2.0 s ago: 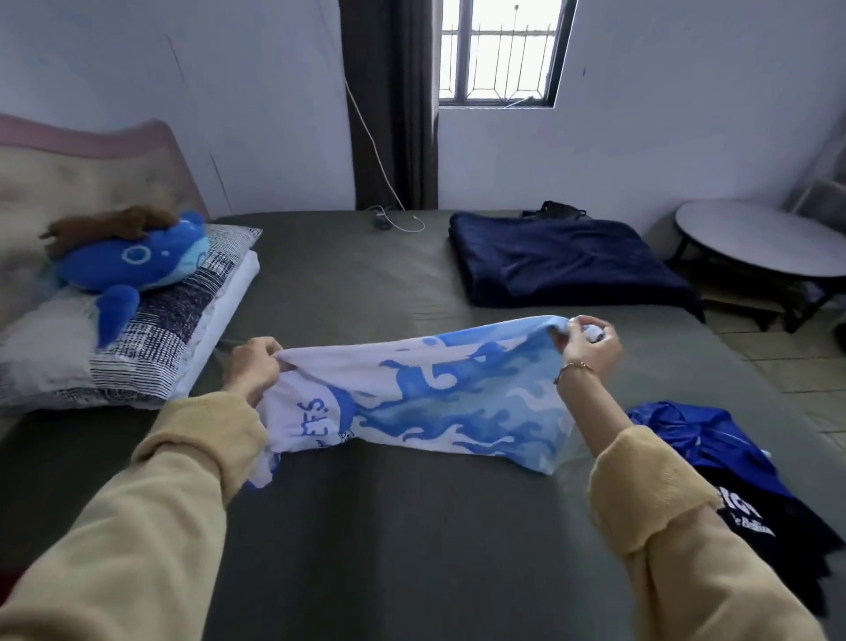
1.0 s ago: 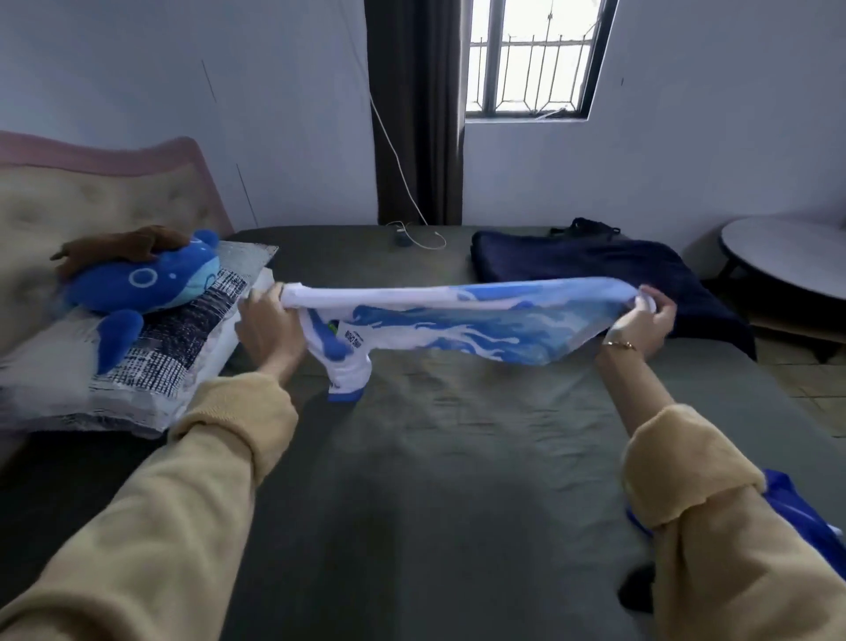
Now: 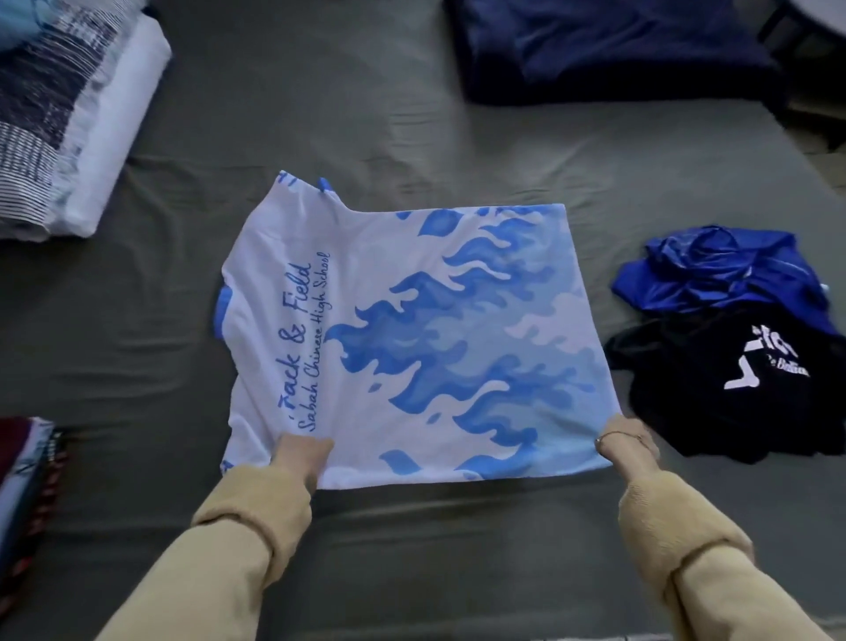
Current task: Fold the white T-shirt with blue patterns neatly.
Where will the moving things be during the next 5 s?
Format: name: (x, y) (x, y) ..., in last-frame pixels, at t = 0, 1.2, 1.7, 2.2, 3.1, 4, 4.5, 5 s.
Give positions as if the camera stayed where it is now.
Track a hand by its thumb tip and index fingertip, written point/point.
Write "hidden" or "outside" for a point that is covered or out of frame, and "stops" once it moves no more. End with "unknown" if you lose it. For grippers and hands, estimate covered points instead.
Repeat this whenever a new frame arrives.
white T-shirt with blue flame pattern: (410, 344) (376, 349) (376, 357) (377, 365) (372, 361) (365, 353) (374, 336) (364, 323)
left hand: (332, 470)/(326, 459) (210, 473)/(224, 447) (231, 533)/(236, 513) (216, 544)/(226, 556) (203, 515)/(200, 533) (190, 368)/(185, 385) (221, 274)/(222, 283) (241, 234)/(236, 254)
right hand: (613, 446)/(618, 436) (270, 470)/(290, 459) (292, 504)/(328, 503) (287, 546)/(315, 519) (306, 478)/(315, 477) (284, 393)/(277, 398) (304, 301)/(304, 302) (329, 229)/(334, 217)

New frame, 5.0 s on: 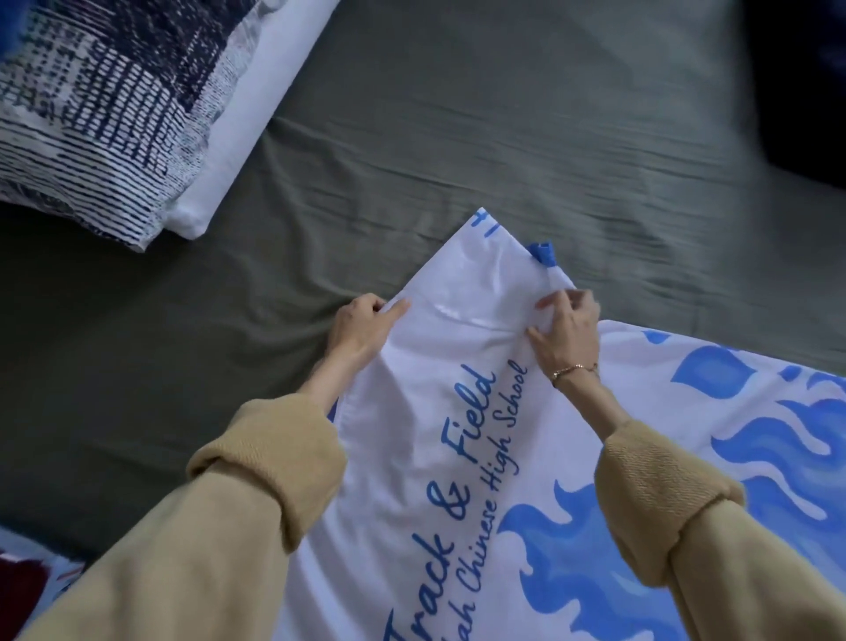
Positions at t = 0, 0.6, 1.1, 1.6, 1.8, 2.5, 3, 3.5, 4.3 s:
white T-shirt with blue flame pattern: (555, 502) (549, 455) (541, 449) (554, 451) (549, 460) (563, 546) (588, 604) (619, 624) (615, 532)
left hand: (405, 298)/(388, 323) (459, 245)/(470, 239) (458, 248)/(467, 241) (457, 247)/(458, 251) (455, 242)/(456, 248) (346, 400)/(329, 368) outside outside (512, 566)/(513, 554)
right hand: (533, 326)/(542, 306) (554, 250)/(556, 252) (553, 249)/(552, 233) (568, 262)/(574, 269) (568, 260)/(583, 254) (509, 446)/(493, 409) outside outside outside

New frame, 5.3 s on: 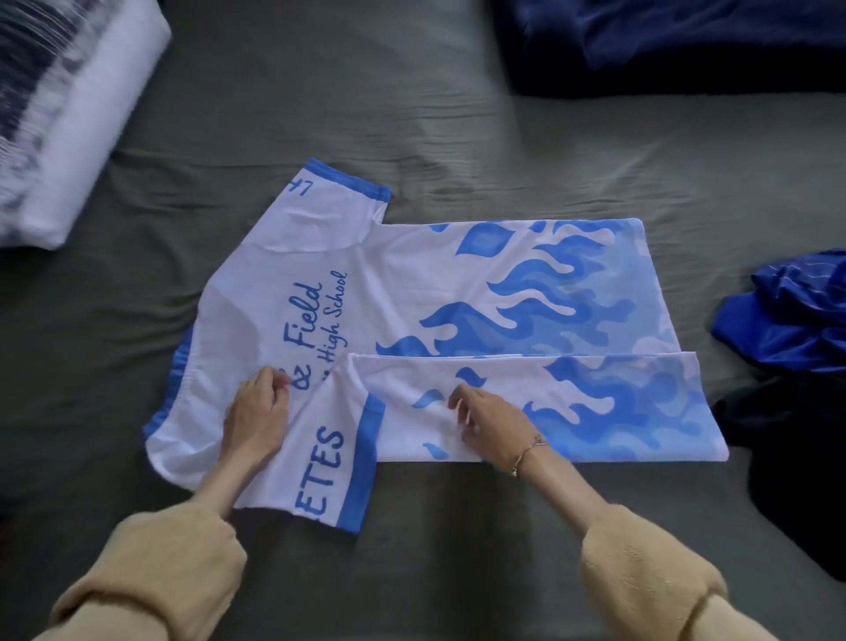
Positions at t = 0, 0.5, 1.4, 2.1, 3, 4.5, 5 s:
white T-shirt with blue flame pattern: (423, 341) (404, 348) (359, 340) (353, 345) (379, 341) (388, 341) (408, 344)
left hand: (280, 382)/(287, 385) (184, 487)/(205, 455) (200, 406)/(210, 419) (202, 402)/(208, 421) (239, 345)/(233, 340) (237, 353)/(231, 343) (327, 306)/(339, 292)
right hand: (460, 419)/(448, 401) (353, 484)/(330, 455) (263, 268)/(279, 264) (225, 394)/(258, 384) (337, 361)/(333, 357) (341, 356)/(347, 346) (486, 298)/(485, 282)

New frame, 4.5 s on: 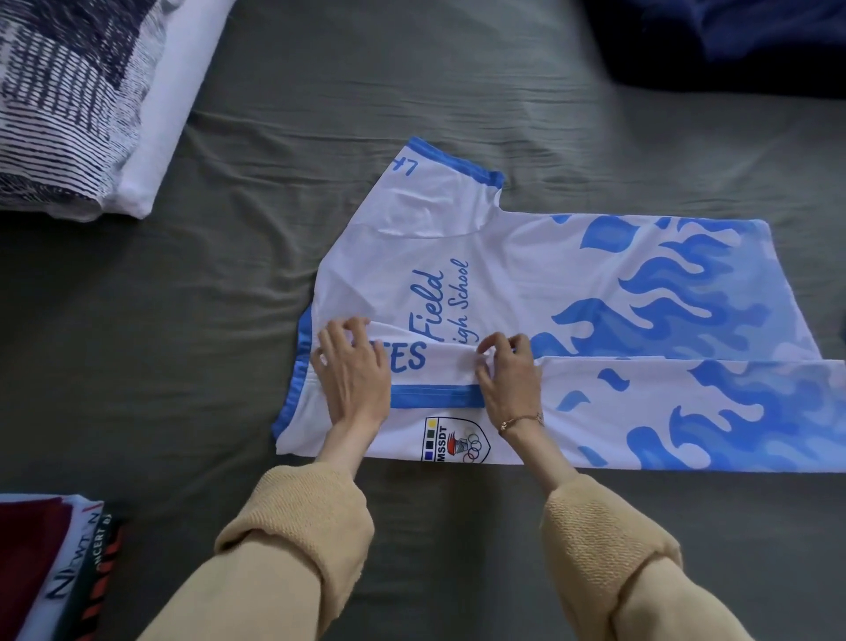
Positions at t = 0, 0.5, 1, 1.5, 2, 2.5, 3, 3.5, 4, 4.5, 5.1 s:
white T-shirt with blue flame pattern: (542, 337) (546, 341) (556, 338) (566, 365) (558, 372) (559, 374) (564, 375) (569, 378) (531, 372) (539, 370) (537, 366)
left hand: (371, 343)/(363, 332) (460, 296)/(468, 282) (488, 260)/(515, 197) (451, 337)/(475, 330) (501, 366)/(511, 349) (509, 377)/(519, 347) (509, 385)/(514, 349) (440, 369)/(439, 345) (313, 351)/(354, 355) (342, 366)/(345, 365) (353, 375)/(353, 363)
right hand: (481, 350)/(485, 340) (623, 296)/(618, 280) (692, 253)/(688, 214) (767, 366)/(754, 332) (763, 418)/(750, 384) (727, 385)/(716, 362) (672, 327)/(651, 302) (487, 279)/(498, 305) (413, 302)/(419, 315) (412, 408)/(369, 381) (411, 417)/(425, 421)

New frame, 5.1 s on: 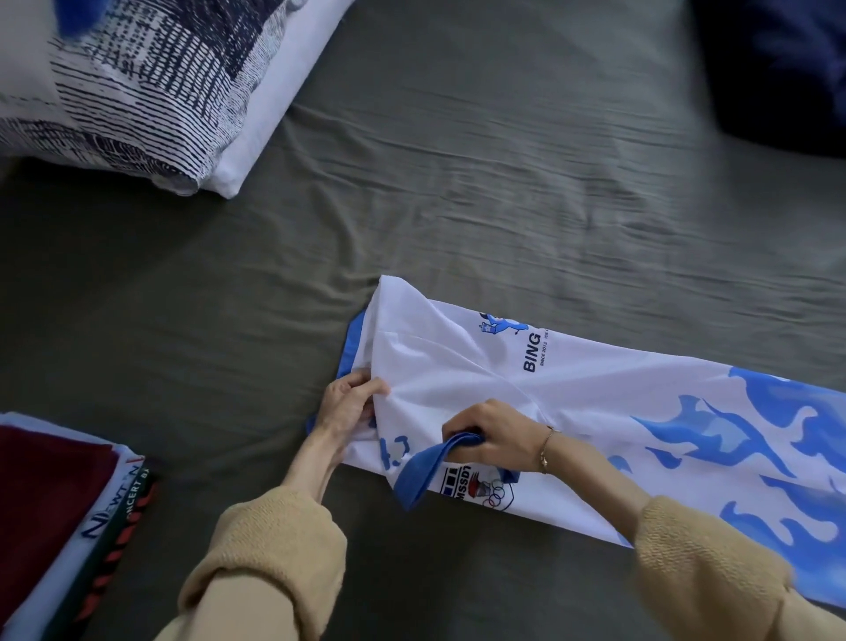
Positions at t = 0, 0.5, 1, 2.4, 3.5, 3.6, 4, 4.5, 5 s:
white T-shirt with blue flame pattern: (582, 423) (579, 420) (575, 426) (592, 439) (530, 422) (517, 422) (483, 412) (479, 407) (474, 406)
left hand: (391, 387)/(393, 375) (385, 384)/(392, 382) (388, 366)/(392, 372) (633, 421)/(641, 407) (409, 382)/(420, 376) (385, 381)/(399, 382) (354, 346)/(398, 374) (377, 355)/(375, 361) (479, 385)/(485, 377)
right hand: (441, 446)/(454, 452) (444, 416)/(467, 427) (471, 368)/(486, 338) outside (580, 401)/(571, 363) (525, 394)/(518, 357) (385, 370)/(392, 337) (428, 378)/(429, 347) (598, 406)/(618, 394)

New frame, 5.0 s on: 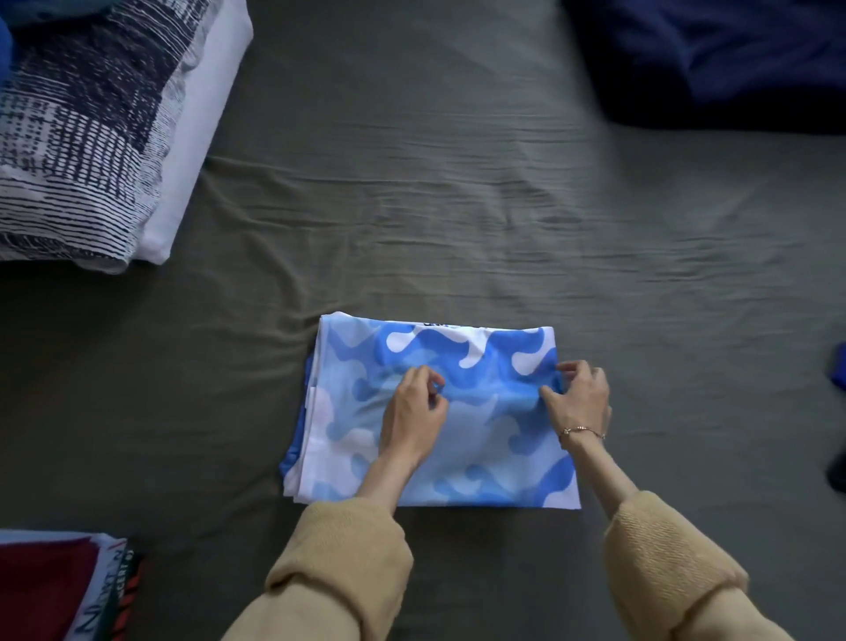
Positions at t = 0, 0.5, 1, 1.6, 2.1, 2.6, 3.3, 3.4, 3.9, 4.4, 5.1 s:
white T-shirt with blue flame pattern: (436, 414) (429, 413) (368, 414) (368, 412) (352, 378) (376, 478) (389, 518) (382, 529) outside outside outside
left hand: (435, 394)/(440, 386) (430, 388)/(440, 387) (322, 357)/(344, 379) (324, 367)/(305, 357) (311, 350)/(329, 331) (310, 526)/(332, 519) (339, 518)/(323, 493) (332, 519)/(316, 491) (128, 629)/(103, 567) outside outside
right hand: (543, 389)/(558, 374) (498, 385)/(505, 381) (322, 391)/(349, 368) (403, 364)/(445, 349) (397, 337)/(400, 311) (434, 566)/(423, 549) (417, 503)/(427, 491) (403, 518)/(406, 495) outside/(263, 605) outside outside/(305, 632)

